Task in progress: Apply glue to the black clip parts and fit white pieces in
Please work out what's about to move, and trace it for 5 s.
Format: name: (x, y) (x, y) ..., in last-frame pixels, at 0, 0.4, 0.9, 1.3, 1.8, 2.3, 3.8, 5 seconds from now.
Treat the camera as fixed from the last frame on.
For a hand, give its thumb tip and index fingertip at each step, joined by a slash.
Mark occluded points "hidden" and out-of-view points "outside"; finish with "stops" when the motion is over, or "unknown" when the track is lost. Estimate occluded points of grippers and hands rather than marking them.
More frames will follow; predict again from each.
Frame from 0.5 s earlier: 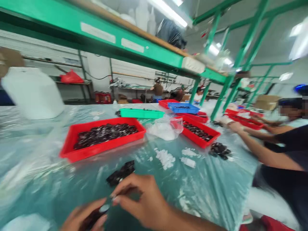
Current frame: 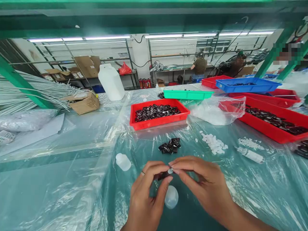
translucent glue squeeze bottle: (171, 197) (171, 197) (171, 197) (171, 197) (171, 197) (171, 197) (171, 197) (184, 171)
black clip part: (165, 175) (164, 175) (164, 178) (162, 178) (162, 180) (158, 176) hidden hidden
left hand: (166, 176)/(171, 172) (167, 176)/(171, 173) (167, 177)/(172, 175) (164, 177)/(170, 173) (163, 181)/(168, 178) (160, 177)/(164, 171) (159, 161)/(157, 154) (159, 176)/(166, 166)
right hand: (176, 170)/(171, 170) (180, 175)/(172, 169) (182, 183)/(171, 172) (179, 183)/(169, 171) (179, 188)/(168, 173) (175, 178)/(165, 166) (175, 152)/(173, 150) (186, 178)/(176, 159)

